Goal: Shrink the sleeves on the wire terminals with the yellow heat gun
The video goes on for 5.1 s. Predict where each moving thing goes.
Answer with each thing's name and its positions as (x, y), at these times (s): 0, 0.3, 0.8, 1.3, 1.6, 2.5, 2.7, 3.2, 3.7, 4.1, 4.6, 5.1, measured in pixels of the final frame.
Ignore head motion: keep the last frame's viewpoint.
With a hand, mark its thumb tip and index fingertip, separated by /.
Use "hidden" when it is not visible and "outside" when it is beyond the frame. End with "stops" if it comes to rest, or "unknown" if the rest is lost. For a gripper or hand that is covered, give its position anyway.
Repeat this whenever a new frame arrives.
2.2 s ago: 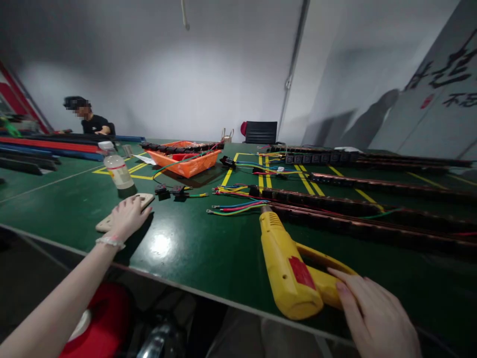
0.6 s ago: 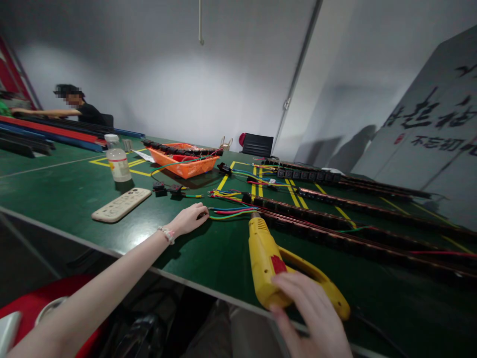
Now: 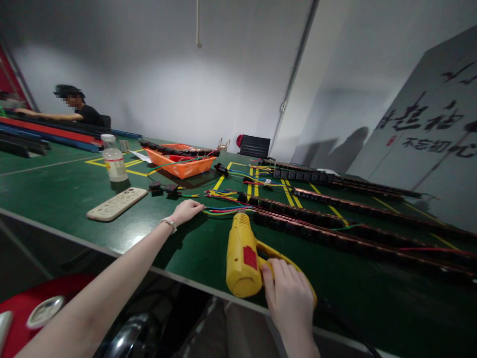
yellow heat gun: (248, 258) (216, 259) (212, 263) (251, 259) (255, 257) (198, 259) (197, 259) (218, 263) (245, 259) (249, 254) (219, 260) (197, 262)
right hand: (265, 267)/(267, 267) (234, 264)/(236, 263) (234, 282)/(245, 264) (269, 286)/(283, 273) (271, 286)/(286, 273) (214, 282)/(231, 266) (213, 284)/(230, 263) (235, 289)/(251, 269) (260, 287)/(277, 273) (261, 284)/(279, 272) (234, 288)/(251, 271) (213, 286)/(231, 265)

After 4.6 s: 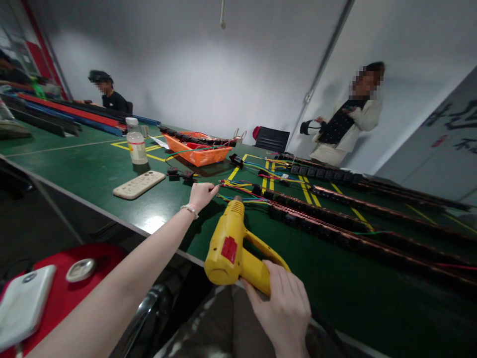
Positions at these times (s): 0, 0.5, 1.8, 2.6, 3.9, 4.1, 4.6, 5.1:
yellow heat gun: (230, 249) (209, 247) (261, 251) (228, 244) (253, 240) (253, 240) (242, 235) (232, 239)
left hand: (219, 186)/(214, 196) (219, 186)/(214, 196) (222, 198)/(215, 205) (226, 199)/(227, 198) (228, 194)/(229, 194) (228, 194)/(228, 195) (231, 193)/(227, 202) (229, 191)/(222, 202)
right hand: (247, 276)/(266, 262) (227, 271)/(245, 255) (278, 281)/(296, 270) (244, 270)/(262, 256) (266, 268)/(284, 259) (273, 260)/(279, 262) (258, 245)/(262, 252) (249, 248)/(253, 251)

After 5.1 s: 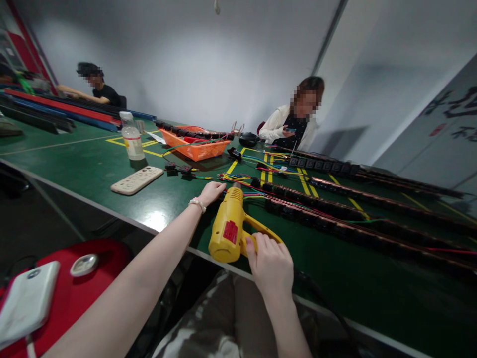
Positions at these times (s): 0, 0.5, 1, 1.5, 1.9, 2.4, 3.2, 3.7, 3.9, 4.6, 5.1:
yellow heat gun: (231, 231) (230, 238) (239, 238) (259, 239) (251, 237) (223, 235) (250, 237) (258, 237) (247, 236) (225, 234) (250, 236)
right hand: (248, 238)/(253, 242) (253, 244)/(251, 246) (263, 243)/(261, 247) (282, 249)/(281, 250) (273, 248)/(272, 250) (246, 242)/(246, 246) (274, 246)/(273, 249) (280, 249)/(280, 253) (267, 247)/(268, 251) (247, 241)/(248, 244) (273, 245)/(272, 249)

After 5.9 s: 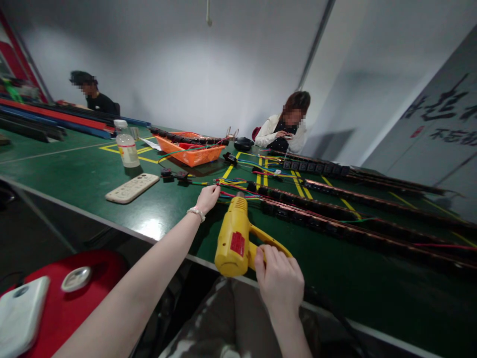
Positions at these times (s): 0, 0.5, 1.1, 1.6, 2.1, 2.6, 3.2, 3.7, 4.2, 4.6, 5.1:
yellow heat gun: (237, 241) (219, 240) (238, 240) (254, 239) (232, 236) (215, 235) (235, 237) (247, 236) (248, 236) (223, 236) (224, 236)
right hand: (259, 249)/(261, 253) (242, 247)/(243, 250) (261, 246)/(260, 250) (275, 248)/(275, 251) (253, 245)/(254, 251) (237, 242)/(239, 247) (257, 243)/(258, 250) (266, 246)/(273, 243) (258, 259)/(275, 249) (237, 259)/(249, 247) (237, 259)/(252, 246)

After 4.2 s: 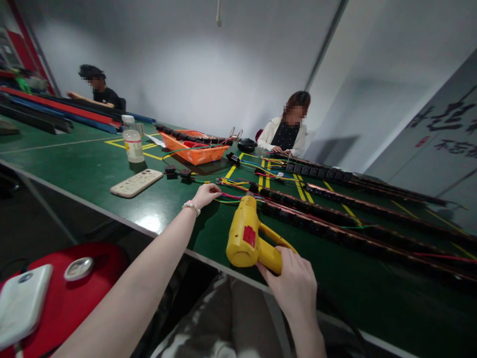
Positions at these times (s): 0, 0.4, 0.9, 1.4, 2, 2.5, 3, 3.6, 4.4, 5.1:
yellow heat gun: (249, 236) (224, 234) (226, 234) (245, 234) (236, 233) (217, 233) (230, 236) (249, 234) (234, 234) (234, 234)
right hand: (257, 259)/(275, 250) (237, 257)/(250, 247) (237, 257)/(253, 246) (257, 259)/(273, 250) (245, 257)/(262, 250) (228, 258)/(245, 248) (243, 259)/(257, 249) (261, 260)/(276, 252) (243, 258)/(258, 257) (245, 253)/(260, 250)

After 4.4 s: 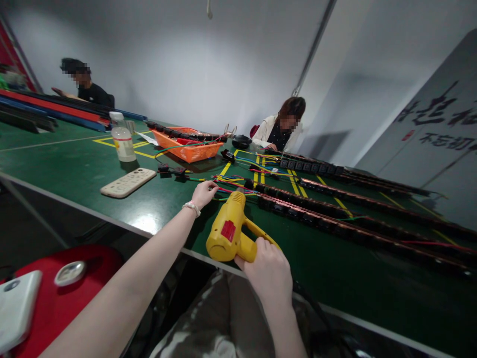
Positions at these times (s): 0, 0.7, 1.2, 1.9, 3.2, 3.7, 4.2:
yellow heat gun: (230, 231) (230, 230) (252, 231) (232, 230) (244, 230) (247, 232) (221, 230)
right hand: (240, 254)/(254, 252) (241, 248)/(256, 245) (259, 250)/(277, 250) (242, 249)/(258, 249) (251, 250)/(271, 249) (255, 251)/(274, 254) (233, 250)/(248, 250)

